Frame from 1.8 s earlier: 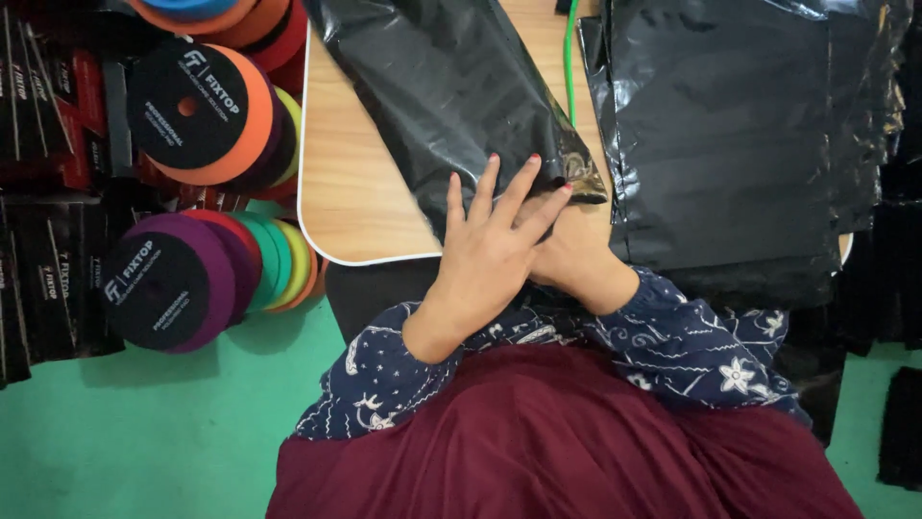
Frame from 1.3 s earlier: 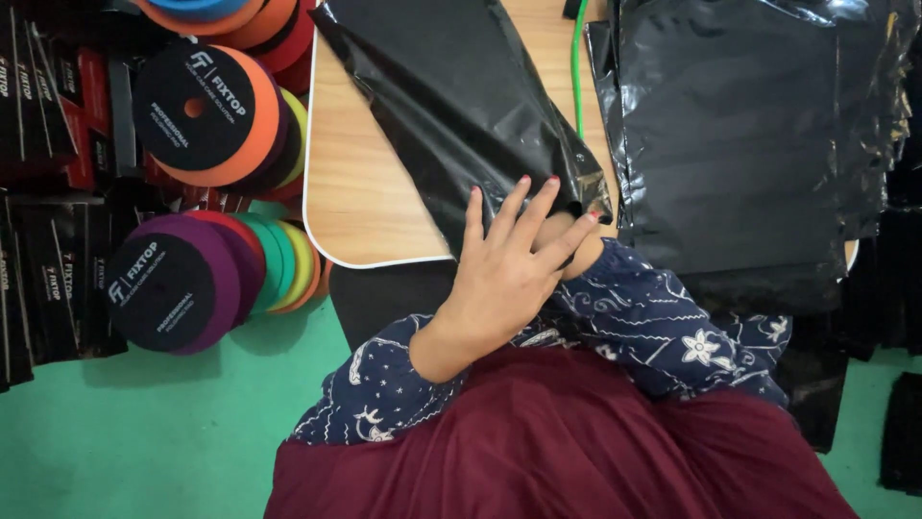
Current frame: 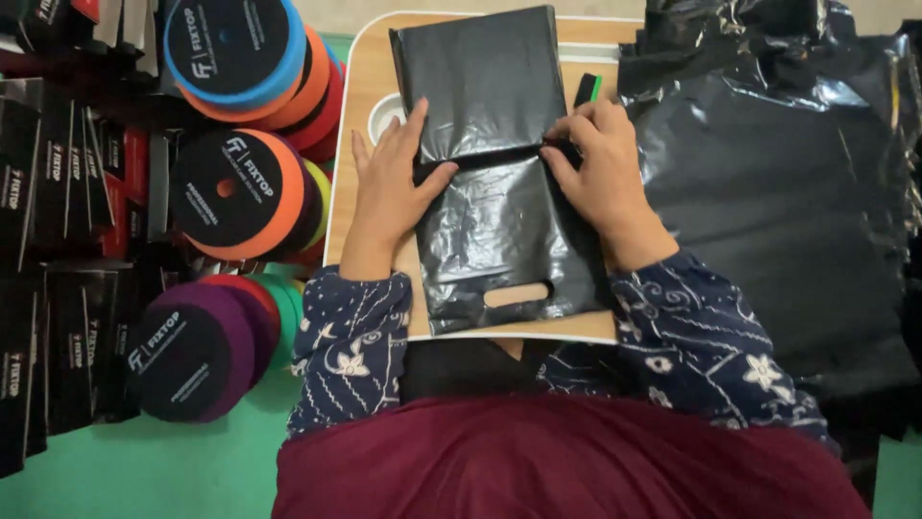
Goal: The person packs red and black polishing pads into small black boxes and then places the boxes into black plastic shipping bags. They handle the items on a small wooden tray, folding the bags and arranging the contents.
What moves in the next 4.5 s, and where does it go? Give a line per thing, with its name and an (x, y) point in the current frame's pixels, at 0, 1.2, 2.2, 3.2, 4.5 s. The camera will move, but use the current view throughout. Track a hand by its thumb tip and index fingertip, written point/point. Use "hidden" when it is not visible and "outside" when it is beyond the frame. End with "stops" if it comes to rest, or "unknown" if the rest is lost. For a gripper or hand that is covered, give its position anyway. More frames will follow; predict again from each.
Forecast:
black plastic shipping bag: (493, 161) (492, 143) (498, 142) (495, 94) (778, 246)
left hand: (454, 163)/(426, 103) (440, 159)/(408, 109) (426, 174)/(373, 83) (433, 165)/(395, 92) (689, 228)/(696, 163)
right hand: (546, 148)/(551, 136) (544, 146)/(576, 85) (564, 120)/(610, 74) (556, 138)/(608, 54) unknown

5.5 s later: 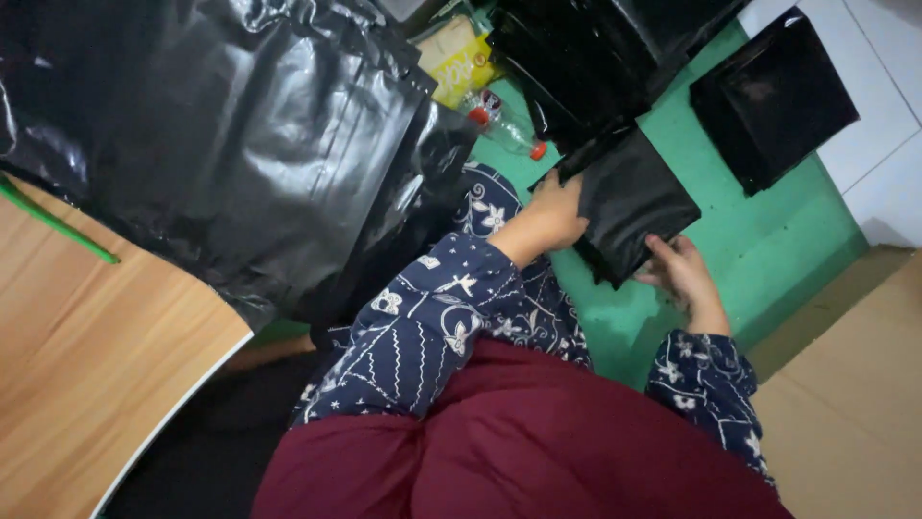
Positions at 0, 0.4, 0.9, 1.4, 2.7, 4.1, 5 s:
black plastic shipping bag: (627, 202) (622, 203) (644, 179) hidden hidden hidden hidden
left hand: (591, 221)/(581, 176) (577, 240)/(580, 207) (625, 226)/(643, 207) (580, 241)/(590, 211) outside unknown
right hand: (647, 230)/(659, 231) (639, 230)/(665, 224) (664, 222)/(699, 220) (593, 201)/(555, 161) outside outside (131, 75)/outside

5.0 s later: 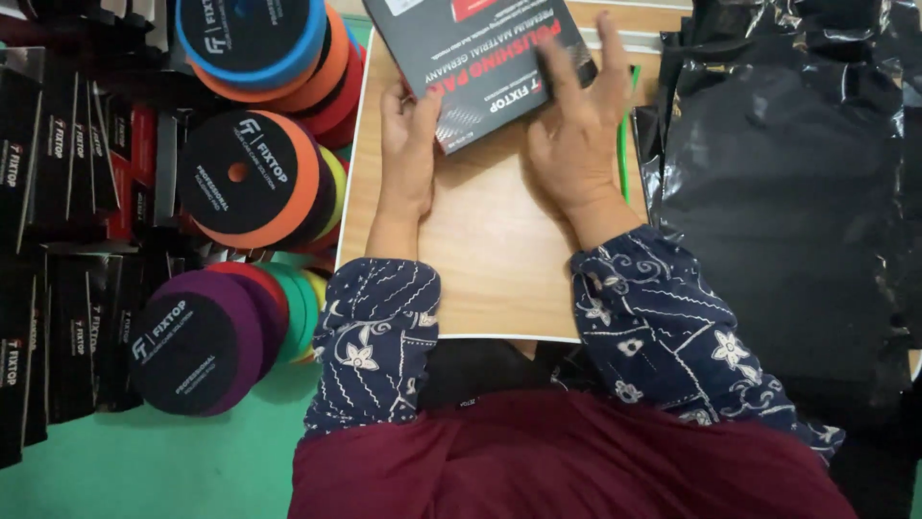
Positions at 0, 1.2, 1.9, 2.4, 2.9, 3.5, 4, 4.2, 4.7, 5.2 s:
black and red polishing pad box: (483, 50) (465, 63) (467, 65) (463, 67) (460, 72) (465, 78) (466, 80) (465, 80) (459, 80) (449, 77)
left hand: (426, 90)/(421, 81) (448, 98)/(364, 56) (455, 102)/(367, 55) (454, 101)/(357, 55) (450, 100)/(364, 53) (449, 102)/(365, 51) (450, 102)/(363, 53) (447, 101)/(357, 52) (445, 101)/(350, 57) (426, 96)/(337, 57)
right hand: (554, 110)/(554, 36) (529, 105)/(524, 79) (527, 109)/(523, 81) (529, 117)/(525, 82) (533, 101)/(524, 79) (540, 95)/(526, 78) (540, 110)/(525, 84) (538, 102)/(520, 88) (540, 109)/(531, 84) (537, 93)/(523, 72)

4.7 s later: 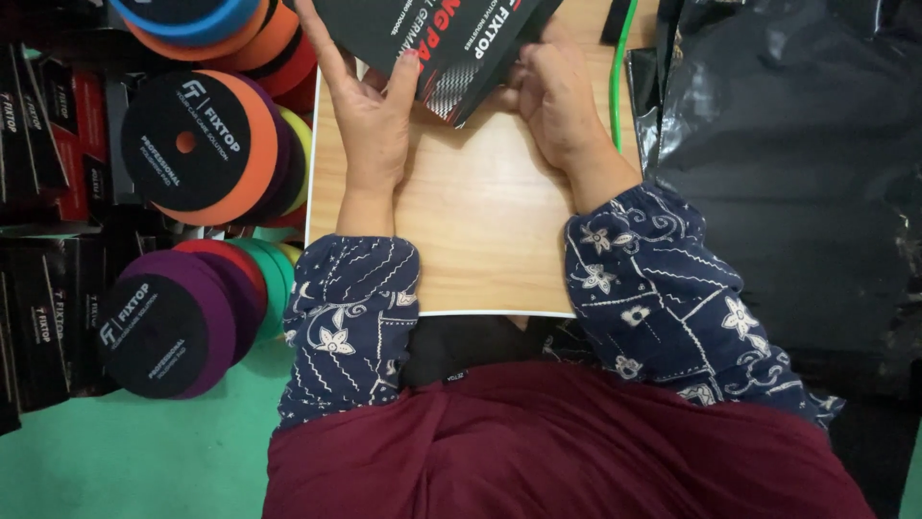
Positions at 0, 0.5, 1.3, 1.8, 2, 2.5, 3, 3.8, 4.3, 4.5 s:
black and red polishing pad box: (425, 26) (413, 24) (461, 31) (419, 24) (464, 53) (558, 149) (516, 248) (497, 267) (519, 266) (513, 263)
left hand: (411, 53)/(297, 3) (390, 47)/(282, 4) (464, 107)/(422, 68) (451, 89)/(389, 65) (503, 110)/(431, 43) (483, 228)/(430, 204) (405, 265)/(371, 189) (407, 244)/(347, 224) (428, 233)/(355, 232) (430, 233)/(357, 232)
right hand: (521, 59)/(510, 28) (515, 38)/(498, 14) (524, 61)/(521, 13) (524, 48)/outside (505, 137)/outside (650, 168)/(658, 106) (622, 245)/(630, 164) (571, 179)/(597, 128) (675, 202)/(710, 114) (623, 211)/(685, 101)

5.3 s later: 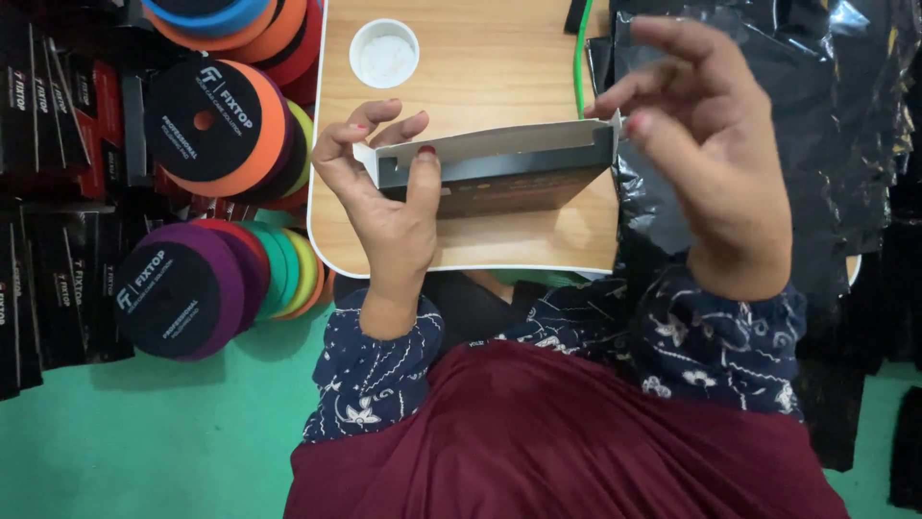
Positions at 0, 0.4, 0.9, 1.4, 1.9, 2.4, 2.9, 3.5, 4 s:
black and red polishing pad box: (493, 173) (490, 174) (486, 174) (492, 166) (503, 167) (506, 169) (504, 171) (510, 178) (510, 181)
left hand: (423, 152)/(369, 138) (422, 154)/(371, 139) (420, 156)/(364, 157) (414, 149)/(397, 157) (415, 139)/(403, 148) (419, 142)/(420, 125) (419, 143)/(419, 115) (420, 148)/(433, 99) (563, 144)/(547, 134)
right hand: (627, 113)/(637, 28) (574, 151)/(582, 68) (529, 100)/(542, 59) (527, 87)/(545, 41) (619, 123)/(609, 81) (617, 128)/(614, 93) (608, 154)/(600, 89) (606, 169)/(593, 98) (606, 166)/(592, 99)

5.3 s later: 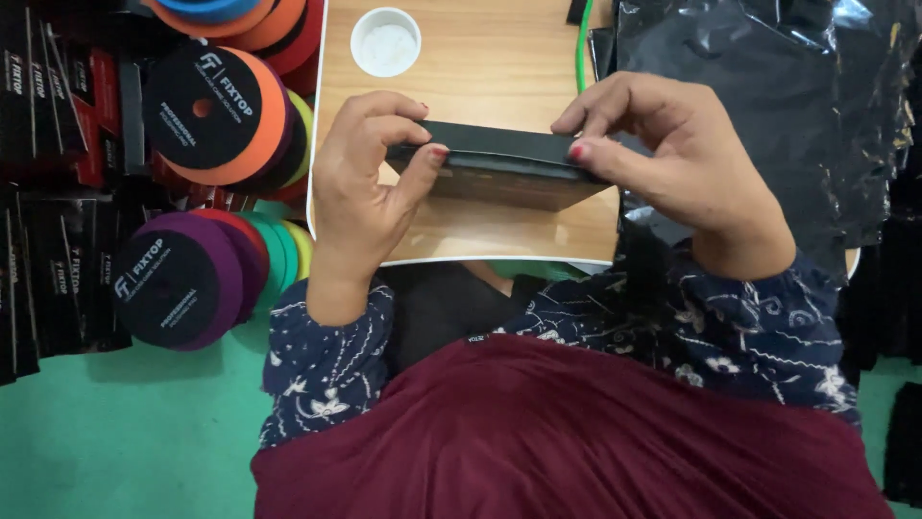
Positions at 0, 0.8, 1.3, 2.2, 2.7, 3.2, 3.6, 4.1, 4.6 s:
black and red polishing pad box: (501, 167) (495, 166) (493, 177) (449, 119) (444, 83) (400, 78) (400, 78) (400, 78) (479, 14)
orange and black polishing pad: (210, 111) (210, 111) (210, 111) (210, 111) (210, 111) (200, 112) (209, 113) (416, 7) outside
left hand: (435, 146)/(421, 142) (441, 145)/(464, 133) (410, 155)/(472, 128) (389, 133)/(379, 94) (384, 135)/(348, 94) (199, 160)/(132, 143) (213, 168)/(135, 158) (348, 164)/(345, 99) (474, 121)/(476, 82)
right hand: (575, 145)/(587, 147) (558, 132)/(545, 127) (563, 132)/(546, 129) (530, 154)/(525, 117) (511, 54)/(509, 50) (340, 71)/(333, 50) (257, 104)/(263, 60) outside outside

